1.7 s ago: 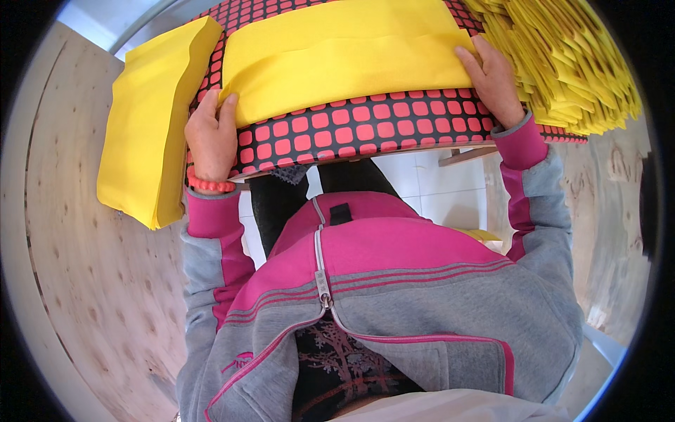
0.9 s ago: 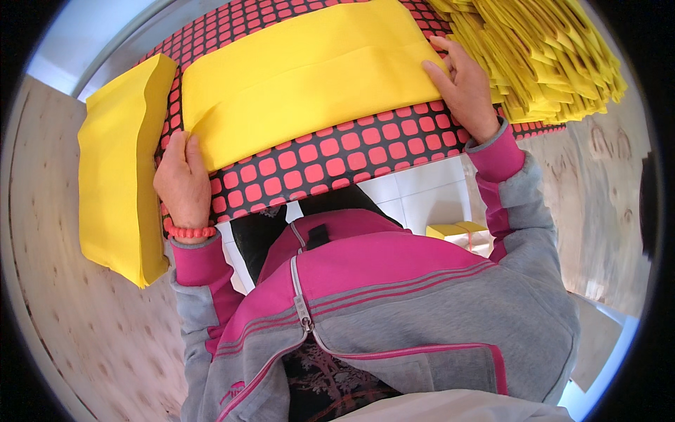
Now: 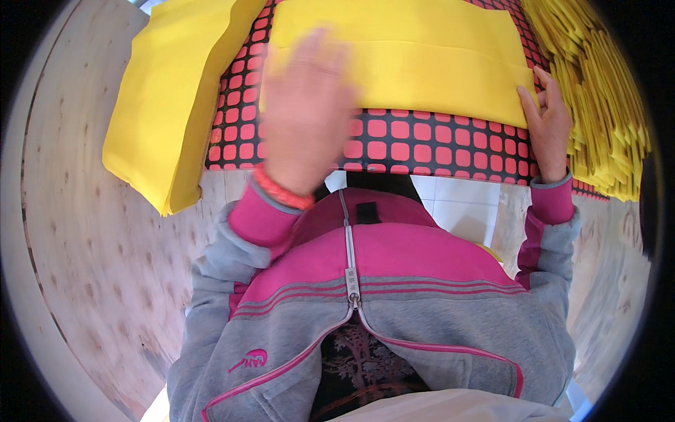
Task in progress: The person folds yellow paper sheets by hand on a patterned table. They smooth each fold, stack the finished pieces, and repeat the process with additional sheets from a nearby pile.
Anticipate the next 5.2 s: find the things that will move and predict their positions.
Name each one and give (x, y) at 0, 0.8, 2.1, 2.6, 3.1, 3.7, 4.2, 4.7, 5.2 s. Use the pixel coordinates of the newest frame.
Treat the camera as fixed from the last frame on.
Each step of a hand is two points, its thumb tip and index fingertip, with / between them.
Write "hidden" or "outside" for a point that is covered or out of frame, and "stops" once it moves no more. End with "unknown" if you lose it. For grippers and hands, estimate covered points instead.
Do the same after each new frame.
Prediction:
yellow paper sheet: (406, 53) (416, 64) (431, 60) (429, 55) (425, 45) (433, 43) (449, 76) (416, 117) (393, 128)
left hand: (353, 93)/(348, 60) (427, 157)/(431, 100) (413, 150)/(424, 96) (296, 138)/(283, 87) (345, 128)/(338, 75) (364, 86)/(394, 61) (327, 41)/(342, 13) (376, 160)/(396, 148) (325, 190)/(346, 154)
right hand: (523, 90)/(534, 70) (472, 109)/(489, 79) (419, 141)/(430, 100) (509, 146)/(535, 126) (484, 144)/(504, 113) (479, 116)/(492, 79) (476, 185)/(478, 177) (389, 238)/(398, 236) (479, 173)/(501, 125)

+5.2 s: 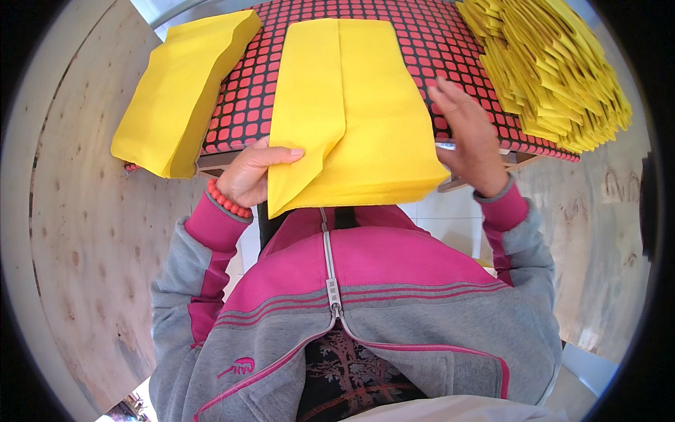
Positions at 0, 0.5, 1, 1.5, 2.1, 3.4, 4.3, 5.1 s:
yellow paper sheet: (348, 105) (369, 93) (363, 89) (347, 93) (355, 78) (339, 79) (351, 81) (356, 78)
left hand: (297, 153)/(316, 133) (298, 76)/(309, 65) (305, 151)/(304, 102) (275, 141)/(287, 120) (245, 119)/(243, 116) (240, 98)/(223, 80) (374, 108)/(368, 68) (365, 91)/(369, 65)
right hand: (431, 139)/(433, 88) (352, 138)/(353, 132) (332, 128)/(332, 120) (352, 128)/(347, 120) (457, 105)/(450, 93) (450, 81)/(454, 70) (446, 78)/(458, 64) (381, 125)/(386, 108)

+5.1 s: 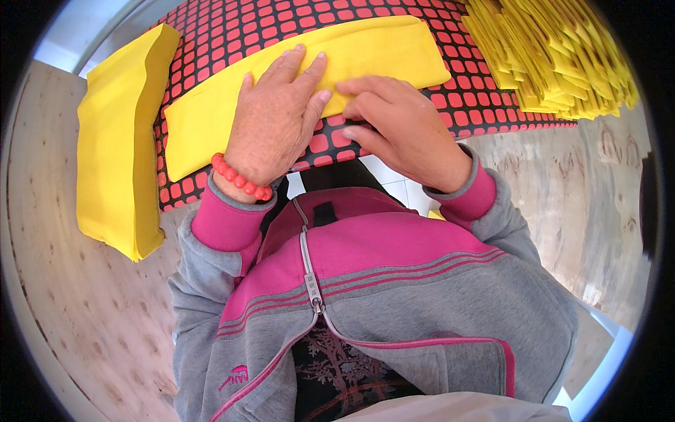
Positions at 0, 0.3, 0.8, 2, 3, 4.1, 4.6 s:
yellow paper sheet: (308, 80) (306, 80) (304, 83) (283, 90) (286, 85) (293, 85) (292, 82)
left hand: (323, 94)/(321, 57) (329, 100)/(320, 58) (334, 105)/(320, 61) (293, 137)/(274, 105) (285, 87)/(238, 53) (261, 101)/(223, 69) (242, 114)/(206, 86)
right hand: (351, 136)/(355, 113) (395, 104)/(405, 76) (418, 105)/(432, 84) (348, 74)/(351, 39) (346, 81)/(349, 40) (271, 94)/(271, 62) (383, 38)/(378, 11)

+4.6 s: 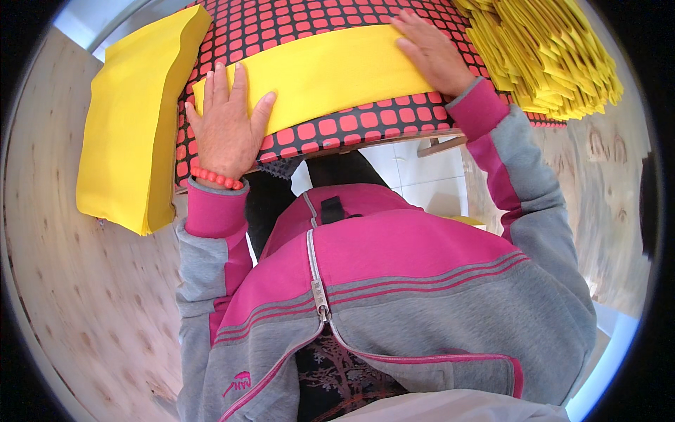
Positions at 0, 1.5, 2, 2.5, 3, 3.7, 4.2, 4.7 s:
yellow paper sheet: (316, 74) (335, 117) (367, 139) (309, 19) (305, 25) (301, 68) (306, 64) (308, 67)
left hand: (268, 98)/(235, 68) (334, 144)/(359, 135) (346, 144)/(364, 122) outside (282, 34)/(287, 16) (252, 109)/(240, 106) (317, 122)/(296, 76) (321, 140)/(301, 79)
right hand: (399, 43)/(395, 20) (434, 114)/(435, 111) (316, 31)/(293, 58) unknown

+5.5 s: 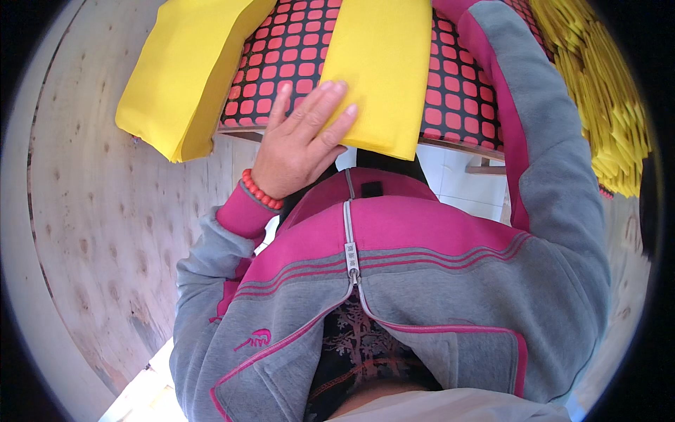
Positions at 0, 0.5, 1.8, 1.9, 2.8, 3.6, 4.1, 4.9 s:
yellow paper sheet: (382, 58) (388, 47) (486, 159) (489, 165) hidden hidden hidden hidden
dark blue patterned cloth: (335, 134) (335, 134) (335, 134) (335, 134) (335, 134) (335, 134) (335, 134) (328, 119)
left hand: (336, 146)/(353, 104) (351, 130)/(379, 109) (419, 86)/(450, 99) (411, 80)/(442, 89) unknown
right hand: outside (501, 25)/(478, 17) (534, 244)/(532, 207) (536, 251)/(535, 214) unknown

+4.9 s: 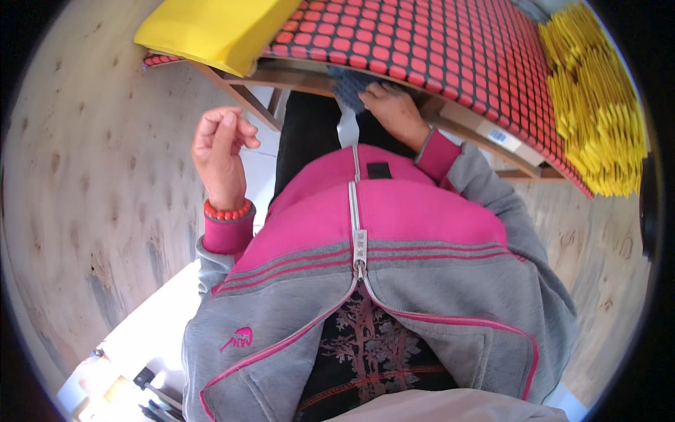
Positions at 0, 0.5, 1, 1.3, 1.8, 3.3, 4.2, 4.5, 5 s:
yellow paper sheet: (216, 19) (216, 19) (216, 19) (216, 19) (216, 4) (220, 2) (216, 3) (219, 2) hidden
left hand: (227, 116)/(237, 112) (169, 97)/(175, 93) (189, 45)/(203, 30) (193, 54)/(208, 38) (196, 66)/(207, 52) (207, 55)/(209, 49) (204, 60)/(212, 50) (203, 60)/(211, 52) (212, 49)/(208, 47)
right hand: (371, 106)/(367, 100) (363, 92)/(370, 89) (311, 101)/(308, 92) (238, 48)/(222, 40) (242, 45)/(233, 40) (238, 49)/(233, 41) (232, 46)/(230, 36) (234, 44)/(238, 37) (288, 14)/(292, 11)

